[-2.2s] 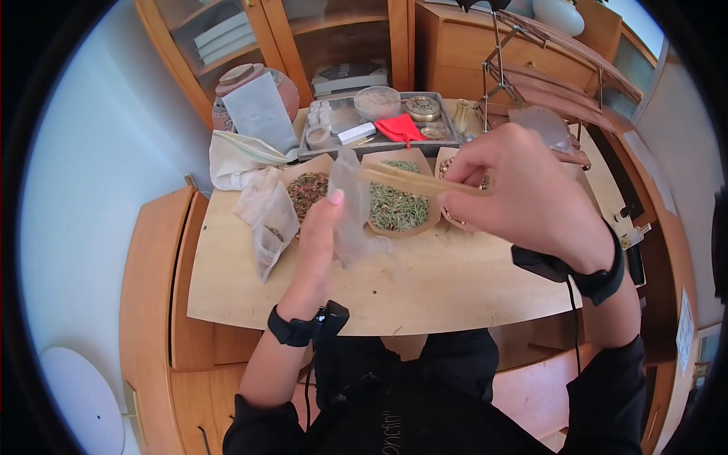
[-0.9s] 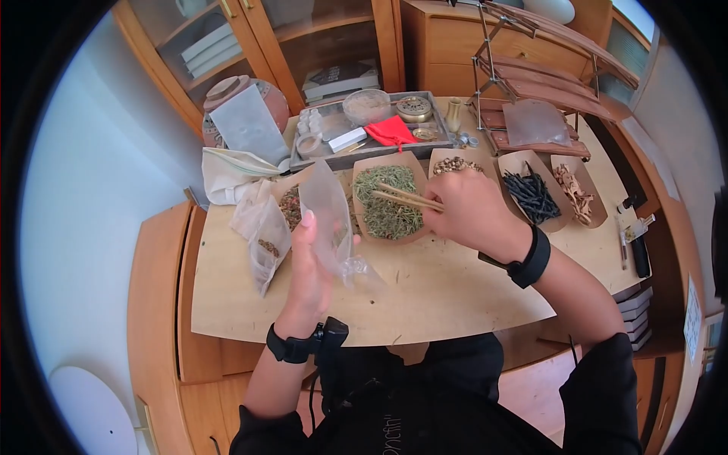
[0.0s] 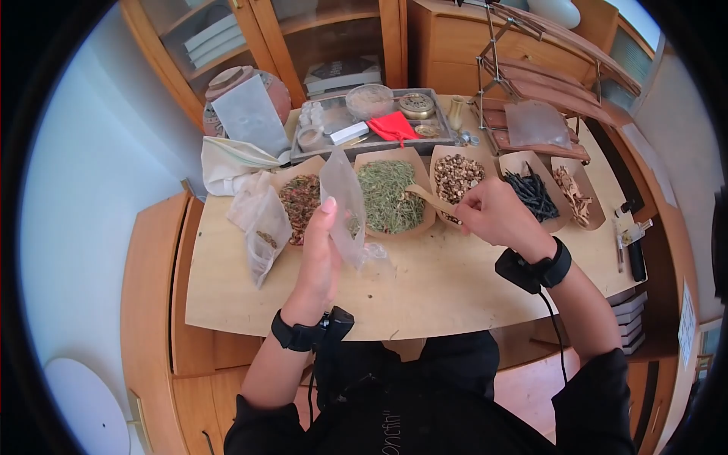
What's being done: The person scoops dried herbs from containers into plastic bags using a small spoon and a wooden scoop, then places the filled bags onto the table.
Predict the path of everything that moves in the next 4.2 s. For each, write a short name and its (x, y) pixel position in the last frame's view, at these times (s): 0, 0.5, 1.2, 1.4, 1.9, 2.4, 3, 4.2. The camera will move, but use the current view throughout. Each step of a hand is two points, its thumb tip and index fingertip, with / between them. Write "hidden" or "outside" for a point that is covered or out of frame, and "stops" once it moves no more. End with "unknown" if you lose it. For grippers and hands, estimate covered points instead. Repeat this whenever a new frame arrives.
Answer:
translucent white drawstring bag: (345, 208) (346, 207) (357, 210) (361, 208) (362, 208) (351, 207) (359, 210) (364, 204)
wooden tongs: (441, 205) (434, 211) (438, 198) (445, 185) (428, 169) (443, 169) (437, 225) (450, 177)
left hand: (317, 198)/(347, 194) (325, 196)/(346, 191) (339, 195)/(350, 191) (347, 190)/(353, 198) (347, 189)/(342, 197) (335, 193)/(344, 202) (342, 198)/(351, 196) (348, 183)/(359, 197)
right hand: (462, 210)/(467, 223) (452, 214)/(456, 225) (457, 203)/(461, 216) (463, 189)/(467, 202) (460, 170)/(468, 190) (468, 187)/(474, 203) (454, 227)/(458, 241) (467, 179)/(469, 193)

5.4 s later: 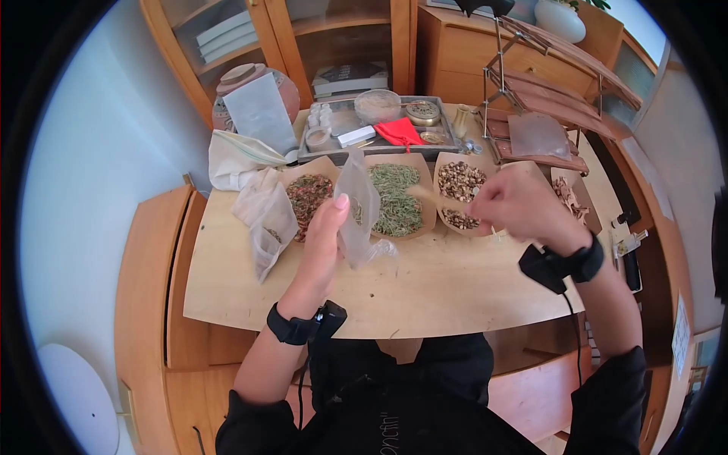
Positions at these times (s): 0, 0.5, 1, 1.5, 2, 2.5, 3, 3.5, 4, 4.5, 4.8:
wooden tongs: (453, 205) (430, 214) (427, 215) (452, 187) (419, 195) (409, 205) (430, 230) (448, 219) (436, 228) (428, 230) (434, 223)
left hand: (340, 196)/(356, 192) (338, 196)/(348, 191) (342, 194)/(351, 186) (361, 188)/(360, 196) (360, 186)/(363, 197) (333, 191)/(352, 199) (328, 200)/(341, 196) unknown
right hand: (474, 206)/(478, 217) (443, 216)/(449, 231) (438, 218)/(444, 232) (472, 192)/(475, 208) (441, 203)/(451, 217) (422, 213)/(431, 211) (443, 242)/(450, 230) (464, 226)/(470, 231) (451, 234)/(456, 239) (441, 240)/(447, 239) (450, 228)/(455, 240)

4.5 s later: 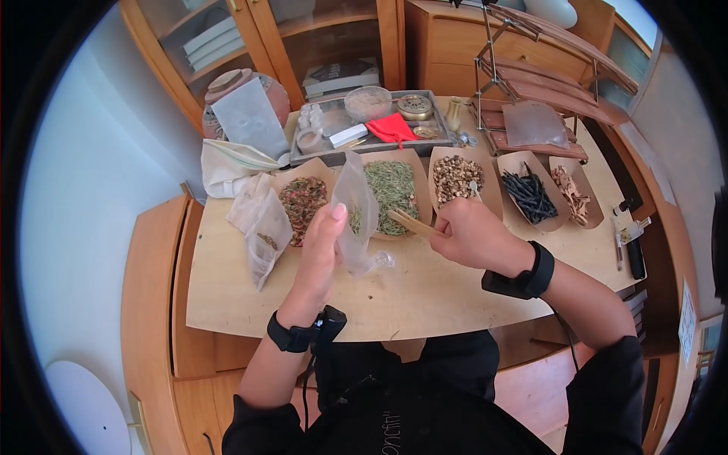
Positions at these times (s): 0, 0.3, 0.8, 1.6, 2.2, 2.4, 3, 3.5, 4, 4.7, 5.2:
wooden tongs: (423, 229) (429, 221) (442, 186) (427, 179) (425, 208) (414, 211) (430, 197) (418, 191) (452, 221) (411, 221) (431, 200)
left hand: (335, 206)/(349, 198) (331, 201)/(345, 192) (348, 189)/(355, 200) (350, 191)/(349, 195) (339, 194)/(350, 212) (341, 194)/(351, 210) (338, 197)/(346, 198) (356, 195)/(348, 197) (335, 205)/(348, 209) (342, 202)/(345, 199) (344, 199)/(349, 198)
right hand: (437, 238)/(443, 237) (446, 226)/(452, 237) (465, 192)/(472, 208) (460, 187)/(467, 199) (439, 205)/(448, 223) (426, 215)/(440, 227) (445, 204)/(451, 217) (447, 194)/(460, 215) (461, 215)/(474, 239) (413, 220)/(423, 241) (439, 201)/(446, 220)

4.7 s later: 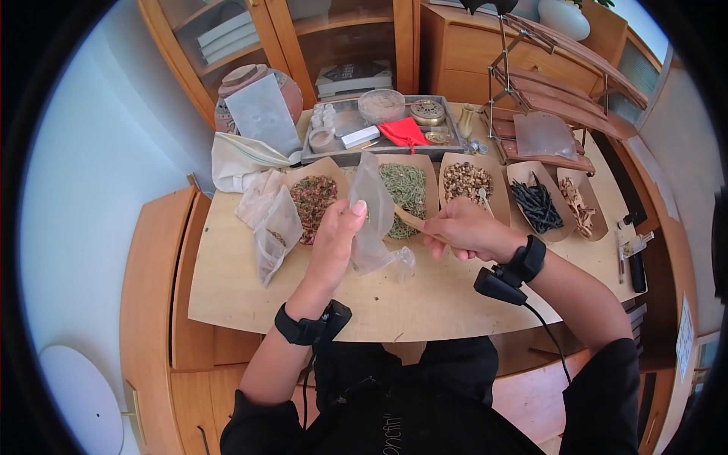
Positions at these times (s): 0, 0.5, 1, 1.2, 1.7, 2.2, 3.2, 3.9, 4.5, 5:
wooden tongs: (421, 225) (442, 206) (450, 175) (432, 200) (461, 189) (432, 206) (453, 174) (458, 228) (416, 225) (446, 201)
left hand: (355, 203)/(356, 200) (358, 200)/(361, 199) (372, 191)/(368, 205) (374, 192)/(372, 202) (356, 195)/(359, 205) (351, 195)/(360, 211) (370, 194)/(361, 203) (343, 207)/(352, 205) (345, 204)/(359, 197) (356, 198)/(360, 207)
right hand: (423, 224)/(432, 245) (450, 207)/(455, 226) (472, 178)/(478, 206) (451, 203)/(462, 229) (469, 192)/(481, 217) (433, 200)/(443, 224) (473, 181)/(485, 206) (462, 222)/(474, 249) (419, 223)/(428, 245) (457, 205)/(463, 228)

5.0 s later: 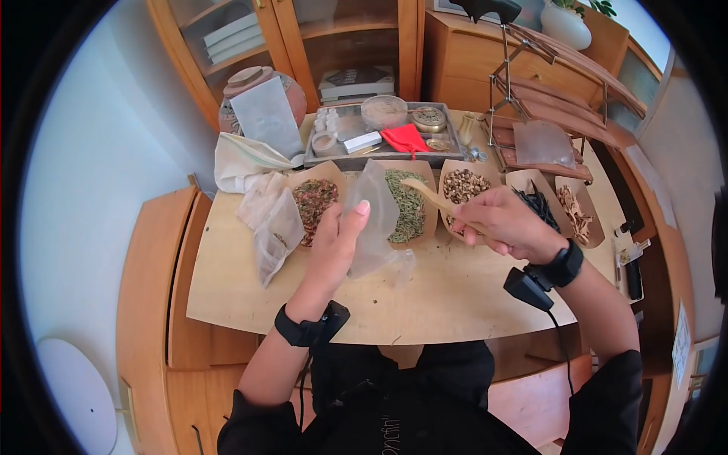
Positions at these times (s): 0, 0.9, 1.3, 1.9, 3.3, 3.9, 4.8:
translucent white drawstring bag: (373, 218) (345, 222) (338, 224) (340, 221) (366, 219) (366, 219) (374, 216)
wooden tongs: (446, 206) (429, 199) (419, 219) (422, 204) (459, 212) (421, 218) (446, 183)
left hand: (358, 201)/(362, 210) (327, 211)/(337, 206) (317, 212)/(333, 205) (317, 210)/(334, 203) (344, 209)/(354, 202) (344, 208)/(352, 202) (365, 197)/(349, 200)
right hand: (457, 211)/(462, 233) (438, 210)/(453, 225) (428, 230)/(443, 227) (433, 212)/(445, 210) (471, 212)/(486, 236) (433, 219)/(443, 221) (464, 190)/(475, 215)

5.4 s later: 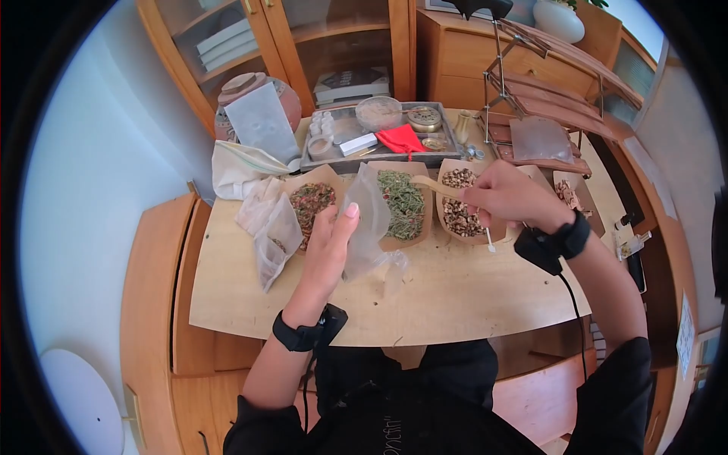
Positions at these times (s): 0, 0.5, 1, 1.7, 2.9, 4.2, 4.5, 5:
wooden tongs: (453, 193) (427, 203) (415, 206) (440, 181) (414, 210) (449, 213) (434, 233) (415, 221)
left hand: (348, 206)/(339, 208) (347, 205)/(356, 208) (342, 203)/(354, 207) (362, 200)/(345, 201) (344, 207)/(349, 208) (329, 211)/(341, 205) (337, 208)/(348, 202) (337, 207)/(350, 201)
right hand: (460, 191)/(475, 215) (439, 203)/(453, 214) (427, 208)/(441, 207) (464, 190)/(475, 208) (417, 211)/(433, 228) (456, 211)/(472, 234) (444, 230)/(457, 255) (419, 222)/(433, 243)

